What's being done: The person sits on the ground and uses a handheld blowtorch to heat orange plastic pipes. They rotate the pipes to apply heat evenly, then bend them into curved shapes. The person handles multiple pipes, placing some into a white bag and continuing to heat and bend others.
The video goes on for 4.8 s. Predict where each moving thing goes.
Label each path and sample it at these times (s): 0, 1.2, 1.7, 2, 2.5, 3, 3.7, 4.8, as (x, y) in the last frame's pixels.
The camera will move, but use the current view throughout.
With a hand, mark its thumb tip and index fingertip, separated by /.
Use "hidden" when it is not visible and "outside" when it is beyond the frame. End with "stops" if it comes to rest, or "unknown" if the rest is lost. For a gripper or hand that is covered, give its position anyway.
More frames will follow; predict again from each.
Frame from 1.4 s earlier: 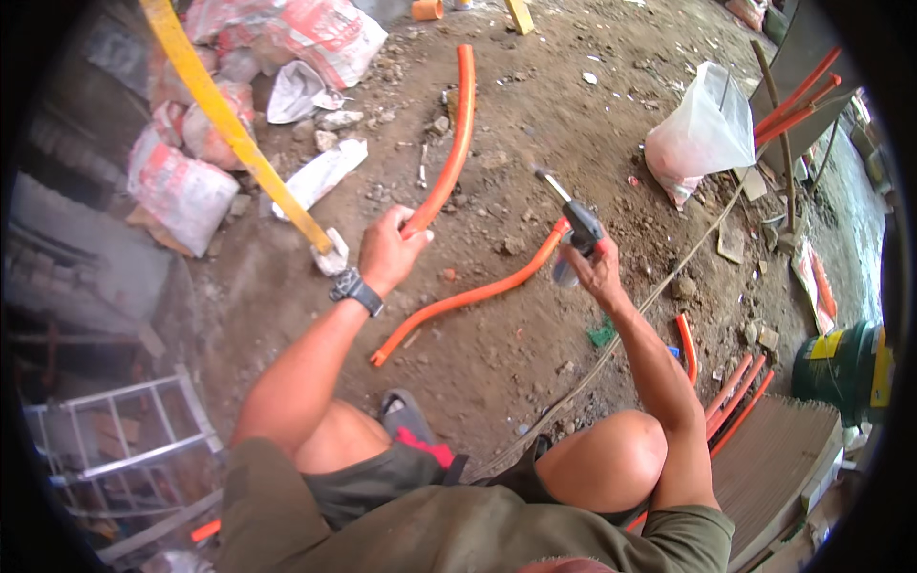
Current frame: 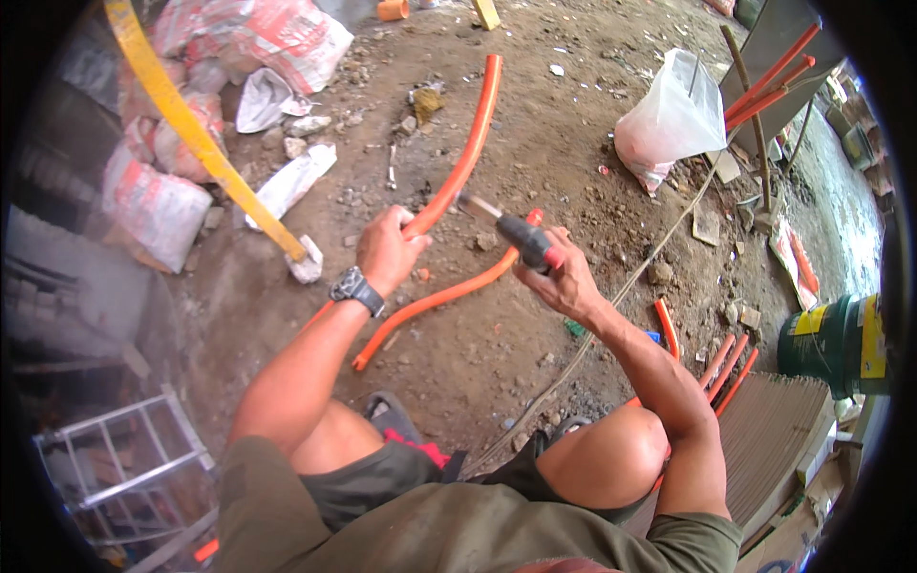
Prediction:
orange pipe with split end: (415, 226) (413, 235) (417, 235) (424, 236) (433, 234) (428, 234) (423, 234) (430, 236)
blowtorch with gas canister: (530, 251) (546, 238) (552, 241) (562, 252) (560, 256) (551, 269) (587, 238) (565, 264)
left hand: (428, 241)/(412, 229) (419, 249)/(406, 235) (425, 248)/(409, 235) (441, 244)/(427, 239) (450, 243)/(431, 234) (445, 247)/(423, 237) (435, 244)/(421, 236) (442, 235)/(446, 253)
right hand: (523, 270)/(528, 244) (540, 258)/(544, 233) (542, 261)/(543, 230) (540, 267)/(544, 238) (544, 266)/(546, 238) (534, 287)/(533, 250) (569, 244)/(575, 213) (553, 286)/(550, 248)

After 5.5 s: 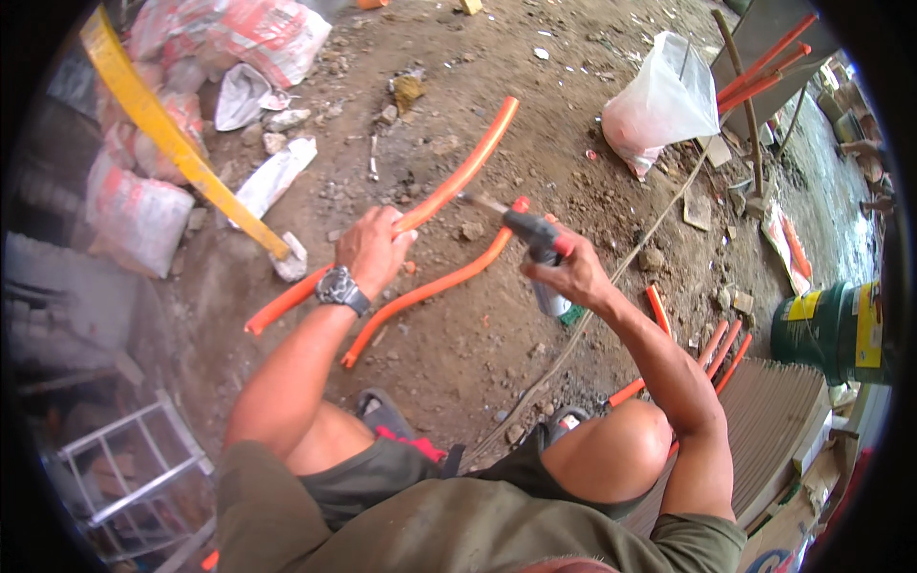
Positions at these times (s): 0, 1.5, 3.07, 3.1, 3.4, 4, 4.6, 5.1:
orange pipe with split end: (404, 223) (388, 205) (407, 224) (408, 225) (432, 239) (517, 294) (530, 316) (520, 312)
left hand: (411, 236)/(397, 223) (413, 212)/(398, 195) (431, 238)/(421, 216) (432, 239)/(422, 218) (444, 256)/(437, 240) (517, 313)/(515, 276) (537, 333)/(532, 307) (508, 346)/(504, 314)
right hand: (527, 272)/(525, 237) (525, 251)/(542, 219) (521, 298)/(539, 238) (522, 300)/(540, 239) (597, 272)/(606, 253) (560, 306)/(564, 277) (558, 332)/(557, 307) (578, 323)/(569, 289)

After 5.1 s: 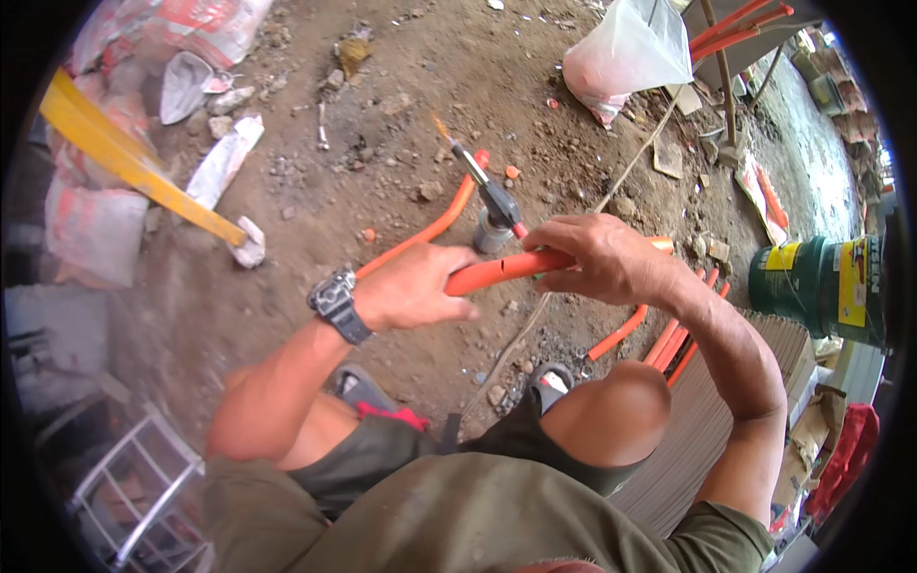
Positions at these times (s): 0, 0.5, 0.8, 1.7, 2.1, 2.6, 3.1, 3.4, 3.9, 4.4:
orange pipe with split end: (487, 272) (352, 332) (370, 322) (373, 303) (374, 295) (374, 295) (374, 295) (374, 295) (374, 295) (334, 301)
blowtorch with gas canister: (496, 215) (496, 215) (496, 215) (499, 213) (491, 215) (519, 160) (567, 141) (554, 148) stops
left hand: (477, 314)/(469, 279) (339, 361)/(343, 354) (356, 336)/(351, 325) (475, 228)/(455, 183) (487, 243)/(473, 190) (522, 188)/(513, 164) (572, 173)/(569, 142) (564, 169)/(564, 159) (369, 281)/(362, 276) (330, 314)/(317, 302)
right hand: (550, 285)/(537, 248) (568, 262)/(569, 244) (522, 256)/(540, 232) (480, 238)/(482, 230) (560, 298)/(564, 302) (603, 343)/(600, 347) (573, 356)/(577, 355) (566, 338)/(571, 333) (512, 305)/(516, 288) (415, 297)/(417, 278)

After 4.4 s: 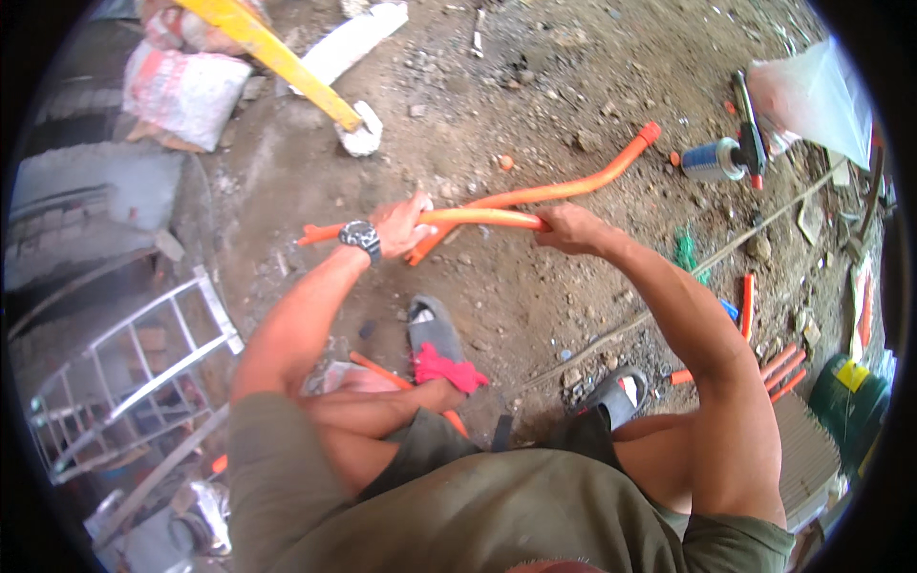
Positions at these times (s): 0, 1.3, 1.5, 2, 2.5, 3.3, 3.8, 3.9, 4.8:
orange pipe with split end: (437, 216) outside (434, 12) (460, 106) (404, 146) (226, 260) (303, 571) (316, 552) (328, 523)
S-curved orange pipe: (533, 195) (533, 195) (533, 195) (533, 195) (535, 191) (474, 211) (484, 221) (478, 213) (255, 481)
white and red woven sack: hidden hidden hidden hidden hidden (296, 494) (296, 494) (296, 494) (315, 481)
left hand: (433, 231)/(423, 212) (338, 89)/(320, 107) (475, 119)/(452, 89) (479, 167)/(450, 108) (399, 191)/(381, 155) (245, 293)/(223, 251) outside/(302, 562) (341, 559)/(317, 545) (357, 517)/(337, 509)
right hand: (533, 246)/(540, 225) (502, 44)/(506, 68) (469, 21)/(426, 48) (524, 47)/(468, 84) (573, 191)/(569, 181) (543, 185)/(542, 181) (526, 194)/(521, 182) (511, 182)/(503, 166) (360, 456)/(348, 452)

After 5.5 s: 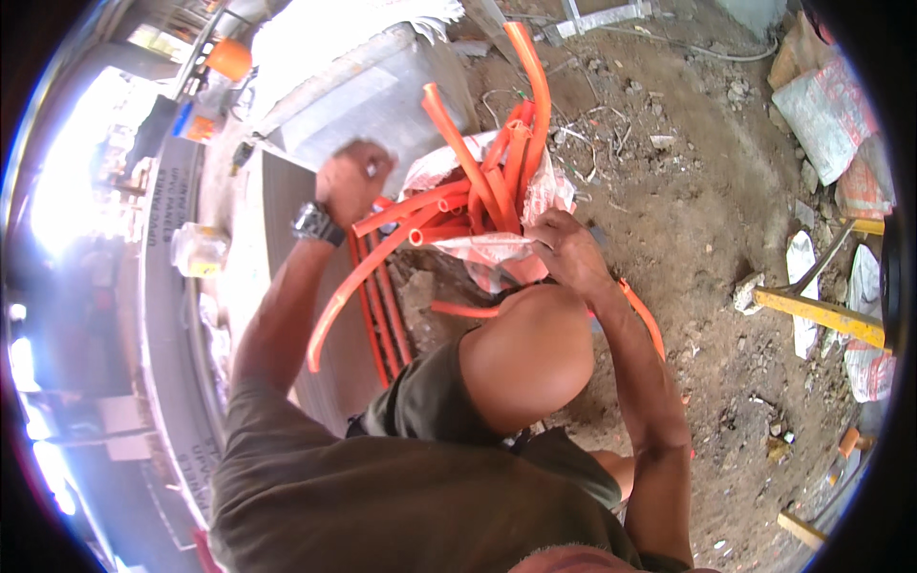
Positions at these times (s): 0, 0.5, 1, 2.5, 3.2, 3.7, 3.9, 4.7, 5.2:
orange pipe with joint: hidden (383, 153) (448, 102) (341, 193) (422, 150) (432, 142) (432, 142) hidden hidden
short straight orange pipe: hidden hidden hidden hidden hidden hidden hidden (277, 116) (705, 212)
left hand: (395, 164)/(387, 158) (311, 159)/(312, 150) (319, 142)/(301, 144) (319, 198)/(297, 191) (460, 192)/(439, 169) (364, 207)/(359, 200) (379, 209)/(376, 203) (156, 134)/(150, 145) (636, 76)/(643, 60)
right hand: (537, 247)/(532, 236) (533, 244)/(532, 234) (575, 151)/(622, 98) (646, 276)/(643, 282) (606, 277)/(608, 275) (534, 213)/(545, 175) (572, 231)/(586, 203) (660, 261)/(664, 251) (720, 308)/(734, 312)

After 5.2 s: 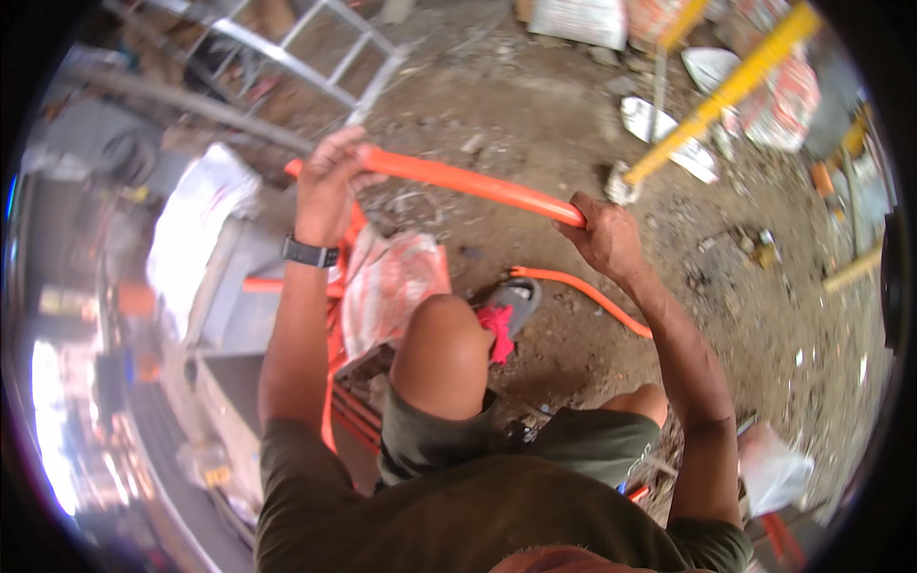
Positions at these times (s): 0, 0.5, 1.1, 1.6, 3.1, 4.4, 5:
blowtorch with gas canister: (707, 428) (707, 428) (707, 428) (707, 428) (707, 428) (731, 400) (731, 352)
short straight orange pipe: (473, 183) (689, 302) (631, 337) (631, 356) (638, 360) stops
blue lighter: hidden hidden hidden (620, 486) (620, 486) (677, 467) (700, 404)
left hand: (359, 150)/(359, 133) (623, 287)/(614, 265) (607, 290)/(600, 269) (592, 331)/(595, 319) (691, 400)/(703, 390) (744, 392)/(749, 395) (771, 332)/(773, 325)
right hand: (563, 226)/(579, 217) (661, 289)/(665, 284) (618, 434)/(625, 444) (635, 478)/(636, 486) (660, 485)/(655, 487) (688, 459)/(684, 453) (711, 393)/(712, 383)

